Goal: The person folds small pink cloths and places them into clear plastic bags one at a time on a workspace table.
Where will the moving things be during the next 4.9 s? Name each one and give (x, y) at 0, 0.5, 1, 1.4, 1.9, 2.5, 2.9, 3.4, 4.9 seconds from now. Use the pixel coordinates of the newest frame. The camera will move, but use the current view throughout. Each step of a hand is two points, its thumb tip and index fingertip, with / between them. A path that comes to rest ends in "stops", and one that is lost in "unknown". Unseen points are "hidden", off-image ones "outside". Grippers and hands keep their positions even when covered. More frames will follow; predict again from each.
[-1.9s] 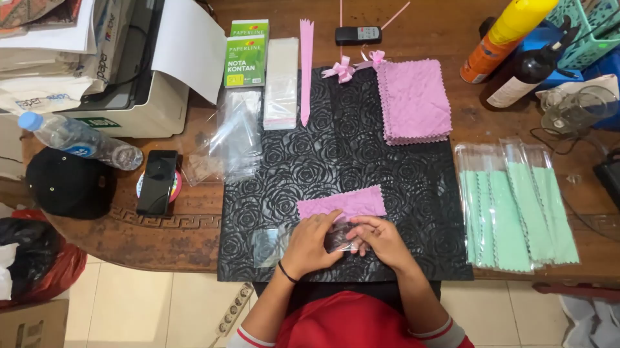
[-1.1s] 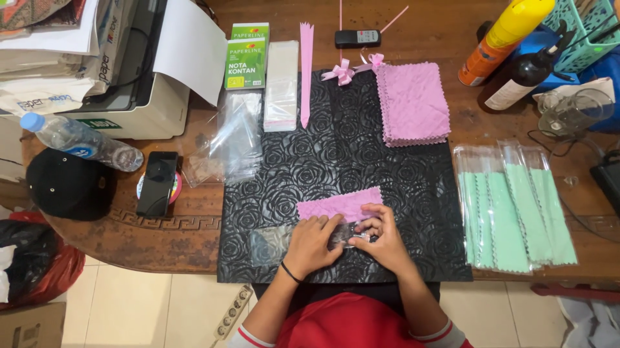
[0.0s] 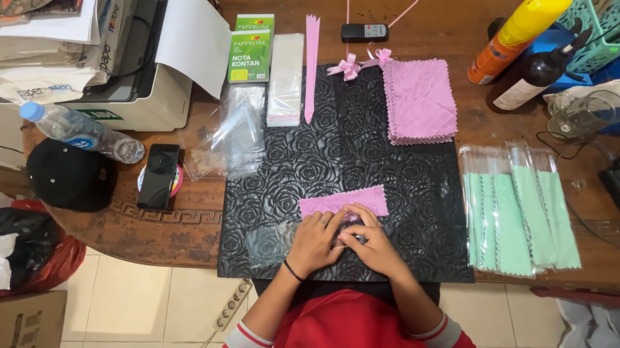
pink cloth with zigzag edges: (343, 203) (343, 207) (341, 207) (344, 207) (344, 208) (375, 207) (372, 207) (372, 210) (392, 215)
clear plastic bag: (302, 241) (269, 236) (261, 242) (265, 241) (267, 240) (268, 238) (272, 236) (276, 236) (296, 234)
left hand: (341, 244)/(344, 211) (309, 229)/(307, 197) (299, 231)/(292, 200) (301, 230)/(297, 199) (302, 230)/(298, 198) (303, 229)/(300, 199) (310, 230)/(309, 200) (311, 232)/(313, 202) (338, 239)/(348, 208)
right hand: (342, 236)/(342, 239) (356, 225)/(353, 221) (365, 193)/(350, 186) (373, 196)/(370, 186) (377, 204)/(371, 193) (413, 207)/(414, 189) (352, 211)/(349, 190) (349, 224)/(343, 201) (366, 229)/(358, 223)

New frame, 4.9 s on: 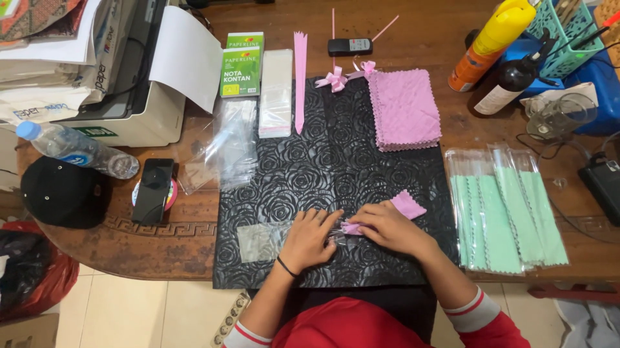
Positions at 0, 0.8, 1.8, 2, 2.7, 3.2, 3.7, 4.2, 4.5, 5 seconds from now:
pink cloth with zigzag edges: (384, 216) (368, 220) (364, 224) (365, 225) (362, 224) (361, 223) (360, 224) (354, 226) (353, 231) (366, 208)
clear plastic bag: (291, 238) (292, 239) (295, 239) (294, 240) (293, 234) (293, 234) (292, 235) (294, 237) (298, 242) (312, 230)
left hand: (333, 242)/(341, 211) (328, 243)/(335, 211) (333, 240)/(323, 210) (336, 257)/(326, 224) (337, 251)/(323, 211) (335, 246)/(323, 213) (338, 246)/(326, 215) (337, 253)/(325, 214) (330, 238)/(328, 218) (339, 222)/(329, 213)
right hand: (359, 230)/(351, 225) (351, 231)/(351, 230) (352, 235)/(348, 220) (351, 254)/(337, 241) (339, 251)/(332, 223) (334, 255)/(328, 221) (355, 250)/(343, 234) (357, 232)/(356, 210) (365, 232)/(366, 218) (392, 206)/(378, 171)

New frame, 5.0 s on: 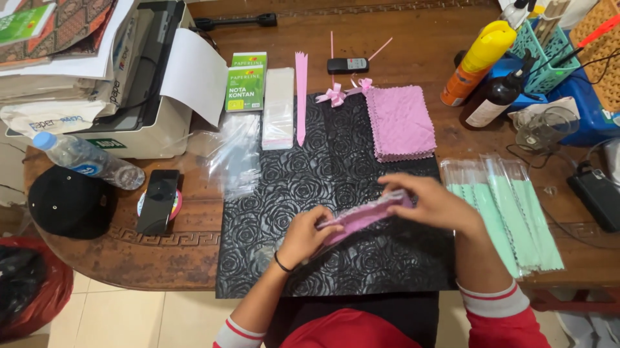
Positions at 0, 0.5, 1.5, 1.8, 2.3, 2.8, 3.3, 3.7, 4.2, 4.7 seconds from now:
pink cloth with zigzag edges: (366, 215) (375, 168) (352, 197) (348, 205) (346, 207) (350, 208) (356, 215) (357, 217) (355, 215) (370, 224)
clear plastic bag: (315, 237) (353, 184) (350, 210) (346, 215) (345, 216) (349, 214) (355, 219) (356, 219) (357, 213) (373, 220)
left hand: (341, 229)/(331, 221) (360, 192)/(353, 180) (357, 198)/(350, 186) (358, 197)/(351, 179) (357, 197)/(350, 181) (359, 199)/(354, 183) (367, 208)/(358, 202) (370, 208)/(360, 190) (369, 212)/(363, 209) (380, 220)/(375, 217)
right hand: (391, 212)/(377, 179) (395, 151)/(396, 140) (361, 185)/(358, 175) (356, 191)/(355, 180) (355, 188)/(346, 175) (358, 190)/(353, 179) (354, 193)/(344, 182) (355, 194)/(346, 176) (371, 221)/(374, 190) (377, 253)/(385, 221)

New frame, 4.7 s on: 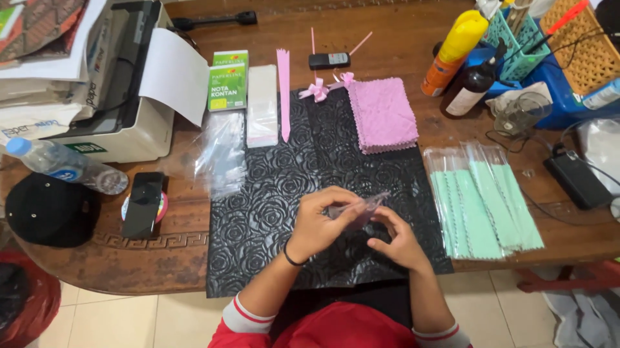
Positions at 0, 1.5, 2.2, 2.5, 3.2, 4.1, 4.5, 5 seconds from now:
pink cloth with zigzag edges: (356, 214) (331, 248) (422, 214) (427, 223) (429, 206) (440, 198) (418, 214) (418, 214)
clear plastic bag: (358, 209) (315, 238) (419, 206) (424, 212) (425, 197) (435, 192) (418, 203) (418, 203)
left hand: (363, 207)/(358, 204) (291, 216)/(279, 203) (335, 221)/(328, 204) (342, 230)/(338, 217) (346, 254)/(331, 224) (345, 254)/(329, 225) (342, 254)/(327, 226) (340, 251)/(327, 227)
right hand: (365, 242)/(372, 211) (361, 267)/(357, 258) (432, 242)/(434, 231) (437, 256)/(467, 241) (389, 243)/(401, 218) (408, 235)/(415, 214) (408, 236)/(412, 218) (376, 155)/(370, 148)

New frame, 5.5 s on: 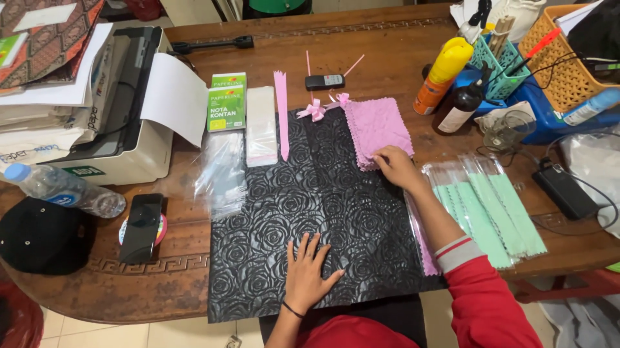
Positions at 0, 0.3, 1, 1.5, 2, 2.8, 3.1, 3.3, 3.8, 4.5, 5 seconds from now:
pink cloth with zigzag edges: (379, 130) (378, 128) (379, 139) (365, 257) (337, 252) (329, 234) (330, 233) (330, 232) (331, 234) (330, 229) (331, 226)
left hand: (343, 270)/(329, 246) (344, 271)/(329, 246) (346, 267)/(326, 236) (343, 261)/(337, 245) (295, 248)/(295, 246) (310, 275)/(306, 266) (307, 266)/(303, 265) (307, 262)/(303, 262) (308, 262)/(301, 263) (301, 250)/(301, 248) (299, 232)/(296, 229)
right hand: (375, 156)/(371, 157) (380, 144)/(375, 144) (400, 125)/(389, 121) (384, 235)/(376, 232) (379, 215)/(373, 211) (365, 265)/(363, 247) (368, 256)/(366, 245) (371, 251)/(368, 247) (373, 253)/(369, 251) (373, 240)/(367, 239) (366, 214)/(363, 203)

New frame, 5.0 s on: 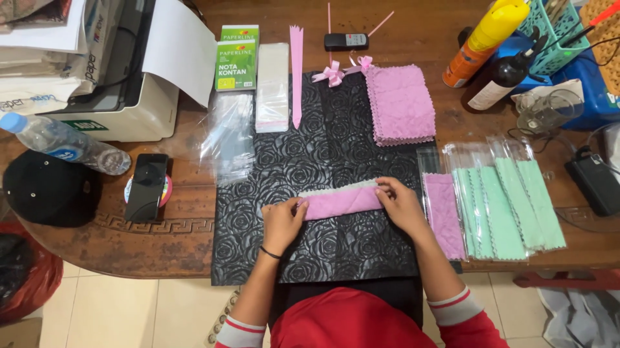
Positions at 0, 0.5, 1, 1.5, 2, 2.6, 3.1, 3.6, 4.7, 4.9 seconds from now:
clear plastic bag: hidden hidden hidden hidden hidden hidden hidden (223, 136) (209, 139) (217, 153)
left hand: (306, 205)/(303, 202) (306, 198)/(301, 197) (307, 197)/(300, 195) (306, 196)/(299, 194) (307, 196)/(296, 188) (354, 229)/(341, 207) (292, 198)/(296, 192) (225, 148)/(212, 137) (200, 143)/(201, 141) (205, 156)/(211, 154)
right hand: (378, 192)/(376, 180) (376, 190)/(374, 180) (375, 188)/(375, 179) (376, 186)/(377, 178) (374, 187)/(376, 180) (357, 222)/(352, 210) (359, 228)/(356, 214) stops

